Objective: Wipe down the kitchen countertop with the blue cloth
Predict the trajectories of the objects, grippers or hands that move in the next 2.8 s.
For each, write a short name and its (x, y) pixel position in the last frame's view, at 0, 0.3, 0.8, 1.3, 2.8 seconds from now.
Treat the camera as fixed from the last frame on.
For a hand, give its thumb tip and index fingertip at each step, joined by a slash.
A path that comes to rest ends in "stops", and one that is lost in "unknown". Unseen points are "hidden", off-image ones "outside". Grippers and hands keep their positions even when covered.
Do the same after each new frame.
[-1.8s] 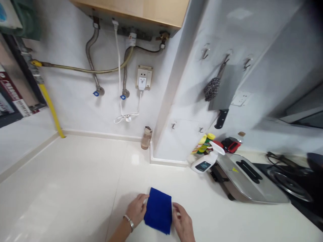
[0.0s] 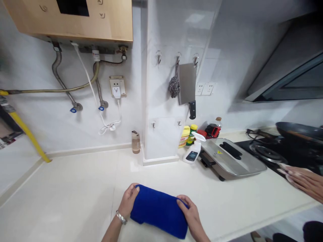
blue cloth: (159, 210) (162, 214) (160, 212) (152, 211) (128, 219)
left hand: (139, 188)/(140, 188) (144, 199)/(144, 198) (142, 201)/(144, 193) (133, 200)/(136, 199) (116, 228)/(115, 212)
right hand: (177, 200)/(177, 199) (180, 204)/(182, 202) (181, 209)/(182, 202) (160, 197)/(162, 193) (174, 212)/(170, 206)

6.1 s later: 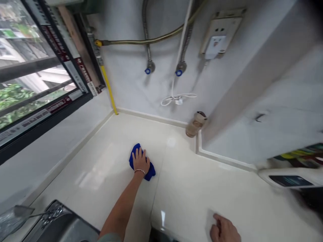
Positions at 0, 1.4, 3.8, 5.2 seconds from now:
blue cloth: (141, 162) (146, 190) outside (233, 176)
left hand: (147, 158)/(145, 151) (150, 187)/(147, 173) unknown

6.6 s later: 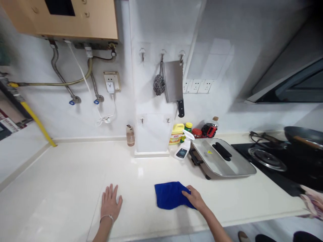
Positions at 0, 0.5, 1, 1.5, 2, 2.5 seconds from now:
blue cloth: (173, 195) (180, 197) (165, 188) (166, 200) (175, 203) (177, 176)
right hand: (183, 190)/(185, 193) (191, 191)/(193, 189) (175, 181)/(177, 179) (176, 191)/(174, 184) (169, 202)/(168, 191) (172, 172)/(176, 167)

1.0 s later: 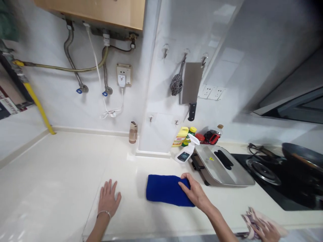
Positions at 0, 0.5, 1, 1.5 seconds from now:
blue cloth: (169, 190) (167, 202) (174, 205) (178, 178)
right hand: (180, 184)/(181, 181) (178, 193)/(176, 186) (168, 203)/(168, 193) (173, 174)/(177, 169)

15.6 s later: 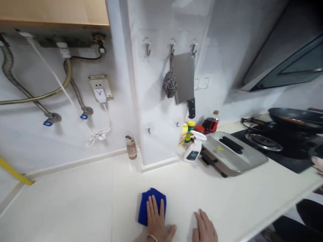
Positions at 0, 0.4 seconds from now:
blue cloth: (152, 206) (176, 218)
left hand: (173, 232)/(162, 201) (168, 230)/(168, 213)
right hand: (196, 230)/(195, 214) (190, 224)/(188, 208)

